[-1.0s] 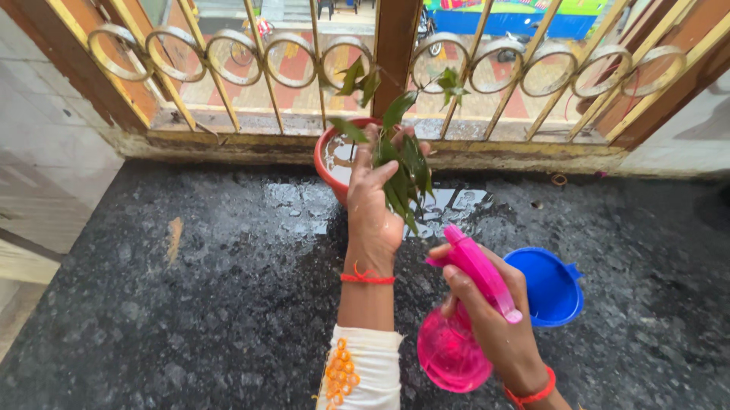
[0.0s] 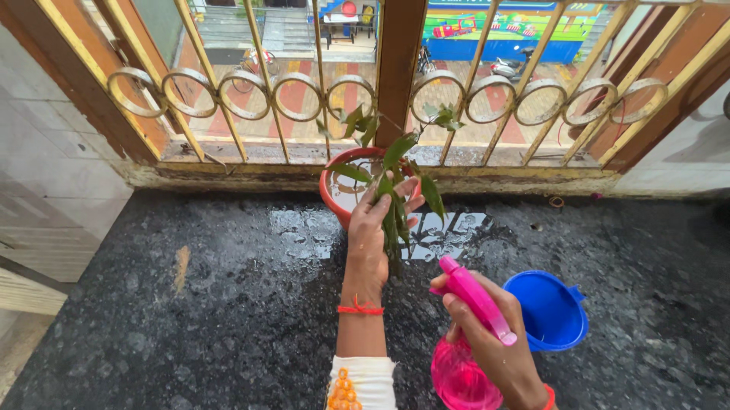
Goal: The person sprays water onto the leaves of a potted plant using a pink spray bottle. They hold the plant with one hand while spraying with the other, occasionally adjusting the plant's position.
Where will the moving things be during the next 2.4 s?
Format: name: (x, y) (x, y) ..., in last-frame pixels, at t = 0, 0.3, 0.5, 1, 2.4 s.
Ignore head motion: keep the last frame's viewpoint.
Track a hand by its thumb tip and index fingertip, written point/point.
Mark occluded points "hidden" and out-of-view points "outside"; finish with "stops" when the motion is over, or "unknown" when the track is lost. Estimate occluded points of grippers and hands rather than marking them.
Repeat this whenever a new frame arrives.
pink spray bottle: (470, 339) (468, 341) (468, 340) (471, 326) (451, 306)
left hand: (387, 195)/(391, 171) (387, 191)/(398, 175) (389, 193)/(401, 179) (379, 191)/(391, 184) (401, 192)/(403, 187)
right hand: (449, 298)/(440, 287) (448, 308)/(439, 291) (447, 301)/(439, 298) (453, 289)/(445, 278) (431, 281)/(425, 263)

